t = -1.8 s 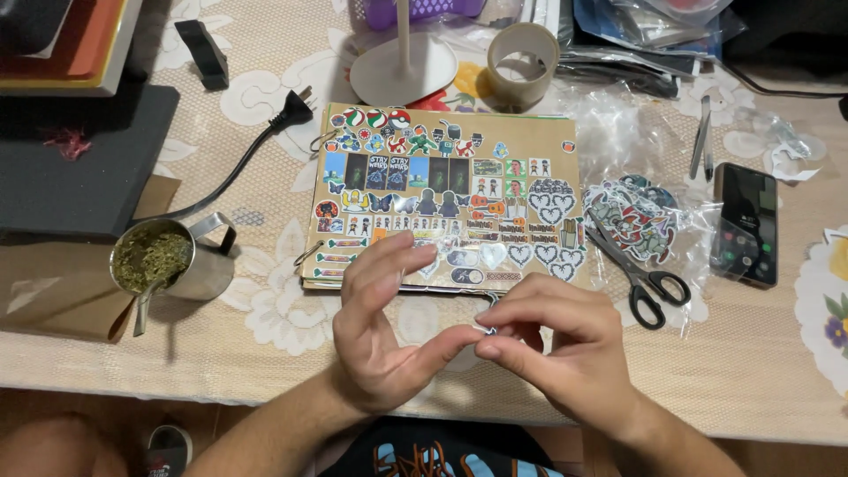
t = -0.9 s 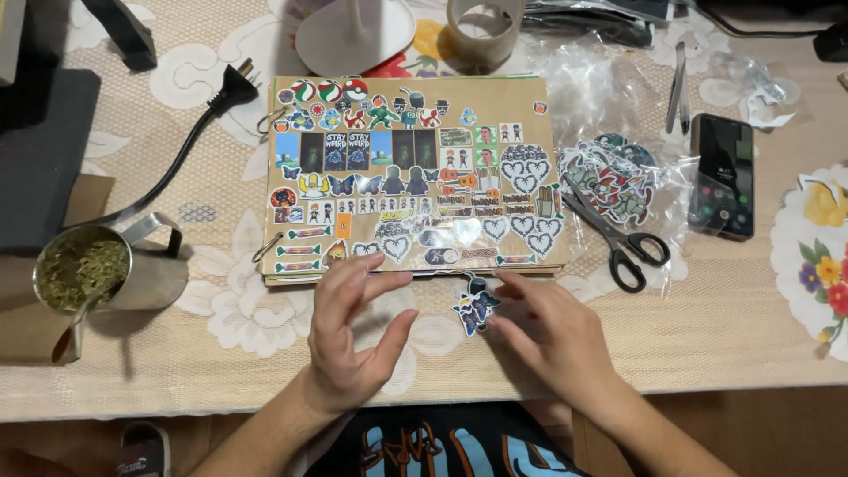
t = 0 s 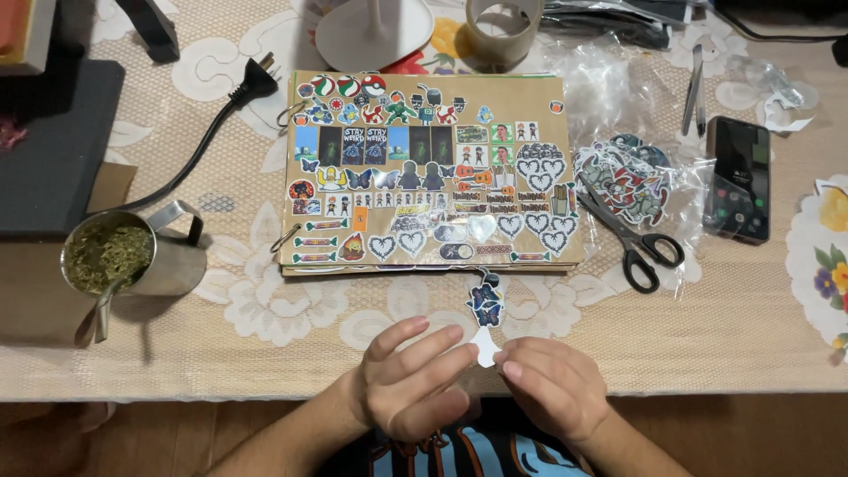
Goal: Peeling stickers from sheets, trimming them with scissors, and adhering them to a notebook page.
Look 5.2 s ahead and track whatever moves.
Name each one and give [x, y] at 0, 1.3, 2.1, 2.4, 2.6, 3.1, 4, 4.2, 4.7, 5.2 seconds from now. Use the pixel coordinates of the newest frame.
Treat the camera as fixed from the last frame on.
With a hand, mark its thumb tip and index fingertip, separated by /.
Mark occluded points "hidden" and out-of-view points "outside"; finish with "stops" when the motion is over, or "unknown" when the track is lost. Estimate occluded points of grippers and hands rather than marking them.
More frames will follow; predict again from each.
blue butterfly sticker: [485, 347] [434, 333] [381, 226] [378, 225] [381, 223] stops
small piece of clear tape: hidden hidden hidden hidden hidden [395, 264] [483, 266] [519, 255] [530, 313] [539, 323]
left hand: [464, 402]/[459, 397] [424, 338]/[323, 293] [363, 330]/[253, 297] [361, 330]/[256, 296] [364, 339]/[313, 289] [341, 316]/[380, 275] [454, 305]/[473, 267] [437, 285]/[432, 258] [498, 318]/[522, 353] [518, 350]/[529, 329]
right hand: [507, 373]/[510, 361] [445, 326]/[438, 323] [391, 220]/[385, 189] [393, 220]/[383, 195] [390, 220]/[393, 187] [407, 259]/[398, 257] [492, 262]/[493, 263] [529, 260]/[530, 266] [546, 311]/[541, 314] [550, 328]/[548, 327]

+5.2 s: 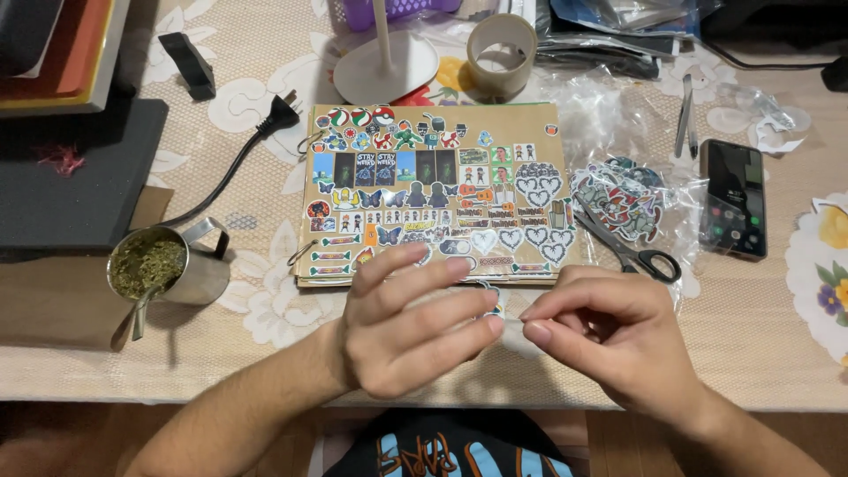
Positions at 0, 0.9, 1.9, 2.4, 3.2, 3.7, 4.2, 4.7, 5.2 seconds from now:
small piece of clear tape: [513, 319] [532, 311] [534, 314] [534, 288] [523, 320] [529, 328] [540, 334] [532, 325] [532, 315]
left hand: [488, 338]/[500, 321] [495, 324]/[495, 302] [511, 327]/[522, 313] [504, 312]/[520, 293] [514, 316]/[515, 310] [522, 326]/[520, 319] [531, 347]/[533, 282] [524, 325]/[527, 315] [517, 319]/[527, 306]
right hand: [527, 327]/[526, 326] [548, 311]/[551, 318] [542, 327]/[544, 326] [544, 324]/[542, 313] [536, 324]/[534, 323] [551, 335]/[541, 326] [543, 333]/[554, 323] [532, 333]/[545, 317] [536, 319]/[544, 321]

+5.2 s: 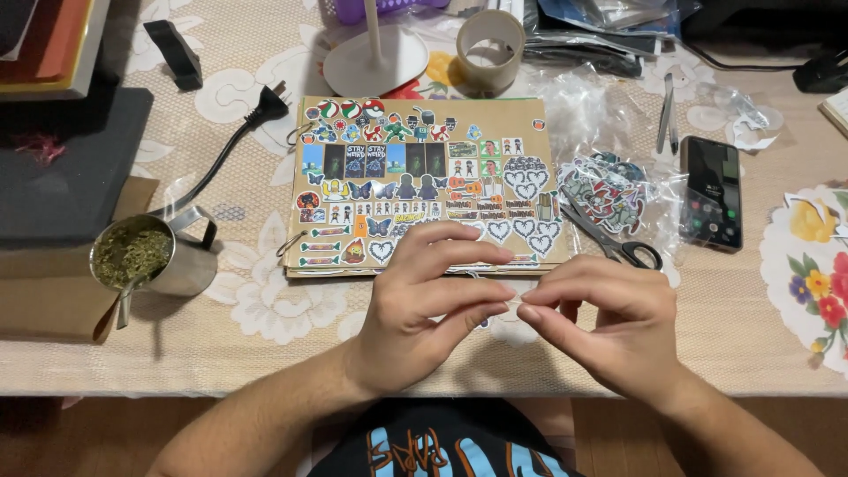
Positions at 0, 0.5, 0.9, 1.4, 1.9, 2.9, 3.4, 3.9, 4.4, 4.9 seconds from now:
metal mate cup with straw: [150, 254] [150, 254] [150, 254] [140, 258] [236, 287] [544, 418] [543, 410] [549, 409] [532, 405] [9, 295]
small piece of clear tape: [517, 299] [494, 282] [491, 213] [487, 216] [481, 218] [483, 214] [481, 212] [484, 215] [484, 216] [476, 220]
left hand: [502, 303]/[511, 290] [480, 293]/[483, 266] [201, 344]/outside [182, 278]/[96, 234] [293, 321]/[199, 249] [489, 397]/[514, 388] [489, 387]/[503, 379] [487, 388]/[510, 386] [481, 380]/[486, 372] [75, 284]/outside
right hand: [521, 305]/[529, 307] [504, 294]/[503, 285] [502, 218]/[498, 210] [491, 222]/[493, 210] [487, 228]/[487, 214] [493, 223]/[490, 214] [492, 225]/[491, 216] [491, 226]/[489, 216] [493, 227]/[490, 216] [485, 228]/[482, 219]

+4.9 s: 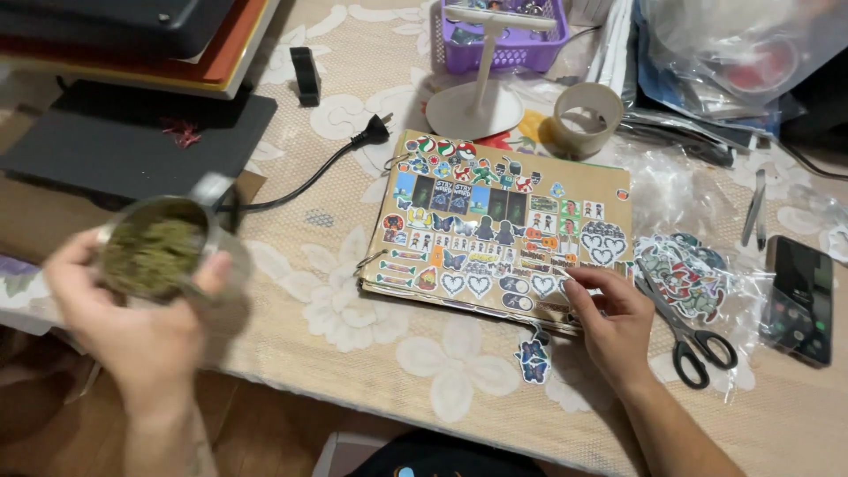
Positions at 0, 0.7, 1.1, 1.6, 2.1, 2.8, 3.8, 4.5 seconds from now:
metal mate cup with straw: [170, 254] outside outside hidden hidden hidden hidden hidden
black-handled scissors: [682, 333] [682, 333] [682, 333] [682, 333] [682, 333] [687, 326] [558, 366] [556, 355]
small piece of clear tape: [560, 273] hidden hidden [558, 278] [561, 284] [559, 283] [556, 308] [553, 306]
left hand: [216, 256]/[100, 237] outside outside [492, 287]/[492, 255] [563, 285]/[568, 274] [554, 289]/[555, 281] [550, 309]/[556, 298] [547, 311]/[554, 300]
right hand: [569, 283]/[567, 273] [596, 268]/[601, 257] [600, 273]/[603, 262] [555, 286]/[562, 269] [560, 291]/[563, 276] [706, 367]/[702, 322] [521, 375]/[550, 384] [525, 362]/[544, 378]

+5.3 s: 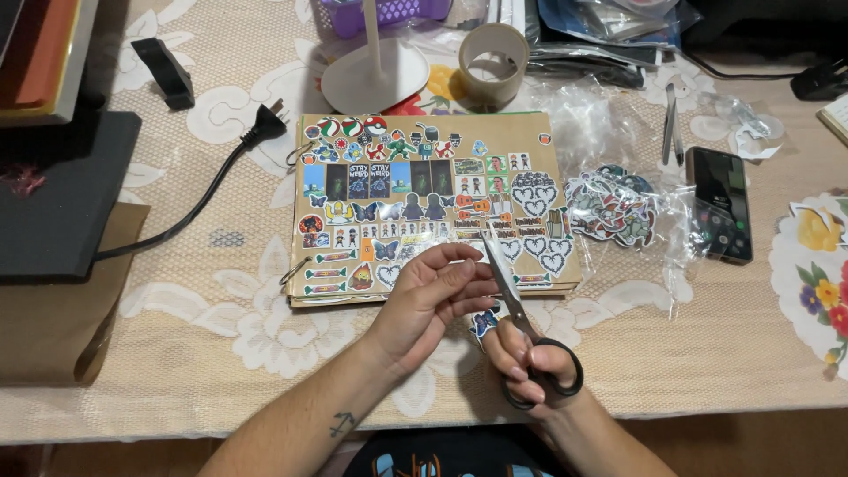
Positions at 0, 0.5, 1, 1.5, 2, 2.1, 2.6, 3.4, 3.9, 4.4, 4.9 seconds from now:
black-handled scissors: [518, 315] [515, 351] [511, 352] [513, 348] [525, 344] [525, 338] [544, 333] [636, 276] stops
blue butterfly sticker: [484, 325] [484, 325] [484, 325] [484, 325] [484, 325] [484, 325] [484, 325] [484, 325] [495, 322] [502, 288] [508, 335]
small piece of clear tape: [482, 262] [486, 272] [489, 282] [490, 284] hidden hidden hidden hidden hidden hidden hidden
left hand: [474, 269]/[480, 258] [478, 279]/[481, 264] [485, 292]/[487, 278] [488, 288]/[485, 279] [442, 243]/[472, 220] [439, 241]/[472, 219] [429, 233]/[462, 216] [480, 274]/[472, 246] [480, 270]/[477, 248] [487, 274]/[486, 262] [514, 352]/[520, 299]
right hand: [533, 355]/[527, 360] [484, 374]/[501, 377] [478, 385]/[495, 389] [480, 380]/[499, 389] [547, 403]/[533, 413] [551, 392]/[539, 402] [568, 385]/[553, 393] [517, 343]/[522, 318] [496, 333]/[488, 316] [521, 307]/[506, 298] [530, 350]/[520, 349]

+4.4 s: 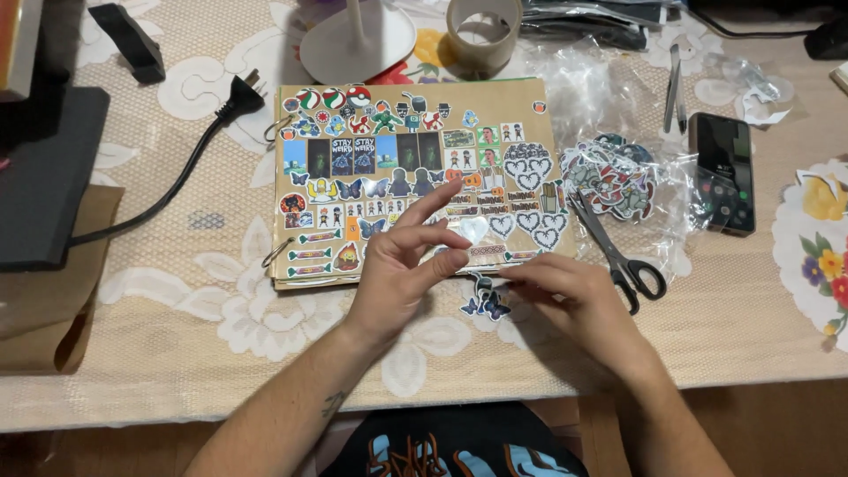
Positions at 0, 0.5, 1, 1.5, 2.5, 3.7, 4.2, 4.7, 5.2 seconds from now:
blue butterfly sticker: [490, 272] [494, 321] [498, 342] [500, 361] [504, 282] [520, 247] [517, 244] [517, 247] hidden
left hand: [471, 258]/[470, 245] [500, 339]/[506, 284] [502, 342]/[516, 291] [496, 367]/[521, 306] [496, 285]/[497, 281] [436, 225]/[433, 201] [431, 229]/[426, 196] [356, 203]/[441, 177] [368, 207]/[450, 184]
right hand: [511, 290]/[495, 282] [518, 336]/[508, 335] [514, 345]/[505, 345] [509, 368]/[504, 361] [512, 294]/[506, 289] [532, 247]/[531, 226] [527, 242]/[529, 230] [521, 222]/[515, 219] [501, 213]/[485, 208]

